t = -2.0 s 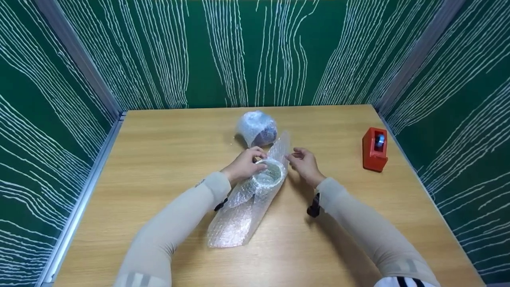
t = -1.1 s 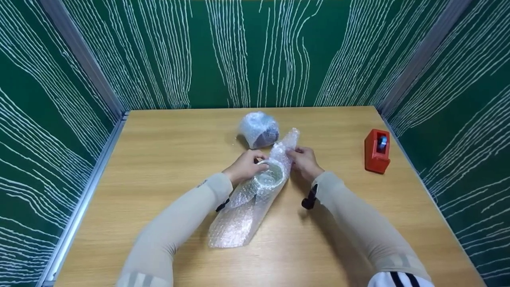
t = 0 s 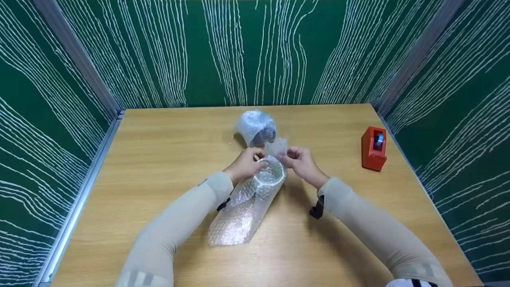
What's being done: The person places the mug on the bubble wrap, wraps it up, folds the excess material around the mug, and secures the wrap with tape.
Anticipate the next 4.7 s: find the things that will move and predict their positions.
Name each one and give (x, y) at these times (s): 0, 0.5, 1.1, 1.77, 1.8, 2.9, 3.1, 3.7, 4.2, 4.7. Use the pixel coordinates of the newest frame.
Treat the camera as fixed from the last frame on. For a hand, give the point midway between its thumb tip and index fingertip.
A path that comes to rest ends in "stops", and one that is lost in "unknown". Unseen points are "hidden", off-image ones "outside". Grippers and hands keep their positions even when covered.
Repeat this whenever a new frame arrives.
mug in clear bubble wrap: (258, 188) (259, 187) (259, 186) (259, 187) (259, 188) (260, 187) (264, 185) (270, 182) stops
right hand: (288, 155) (290, 159) (289, 162) (289, 159) (289, 159) (288, 156) (288, 152) (285, 146) (286, 146) (291, 167)

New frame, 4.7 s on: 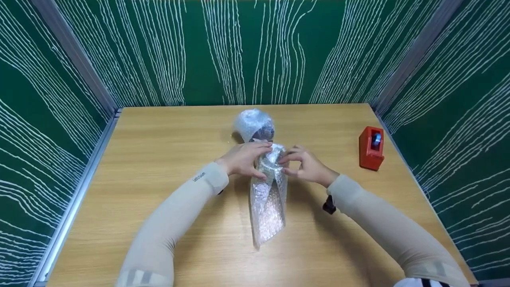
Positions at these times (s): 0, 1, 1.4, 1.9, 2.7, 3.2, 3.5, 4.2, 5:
mug in clear bubble wrap: (269, 182) (267, 179) (266, 180) (267, 178) (266, 179) (267, 178) (267, 178) (266, 177) (270, 168)
right hand: (290, 166) (287, 163) (286, 160) (291, 171) (281, 205) (274, 207) (272, 206) (281, 198) (292, 179)

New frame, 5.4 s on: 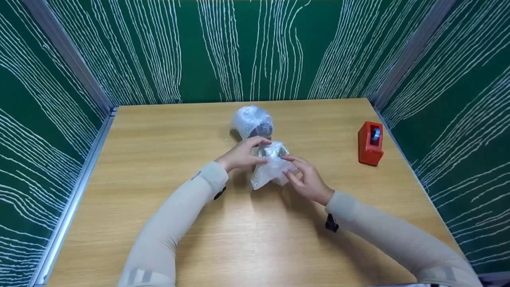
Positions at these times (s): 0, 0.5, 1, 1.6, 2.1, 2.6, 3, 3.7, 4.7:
left hand: (281, 150) (276, 153) (270, 156) (271, 153) (278, 147) (282, 156) stops
right hand: (292, 168) (293, 164) (294, 163) (294, 159) (293, 158) (292, 159) (292, 159) (315, 144) (352, 135)

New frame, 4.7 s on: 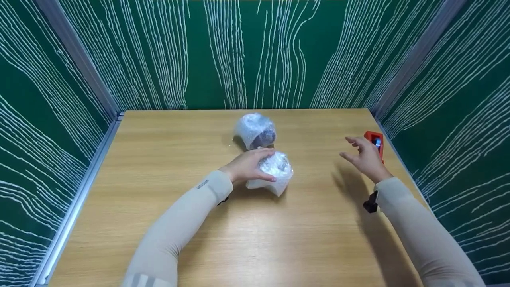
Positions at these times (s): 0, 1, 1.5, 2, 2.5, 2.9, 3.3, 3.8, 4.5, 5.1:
strip of clear tape: hidden hidden hidden hidden hidden (379, 150) (379, 153) (379, 158) stops
right hand: (353, 144) (383, 148) (389, 151) (388, 153) (387, 154) (390, 150) (390, 153) (390, 161) (386, 167) (385, 165)

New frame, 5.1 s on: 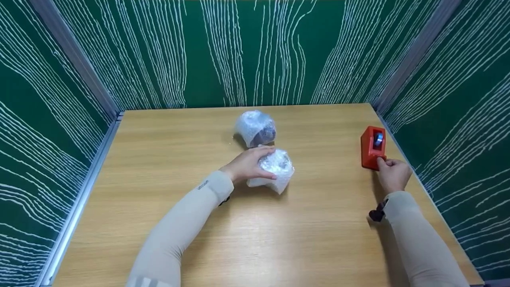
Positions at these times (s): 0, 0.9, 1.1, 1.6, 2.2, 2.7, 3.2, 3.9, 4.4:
strip of clear tape: (379, 155) (377, 162) (377, 163) (368, 154) (344, 141) (325, 140) (308, 141) (286, 147) (275, 149)

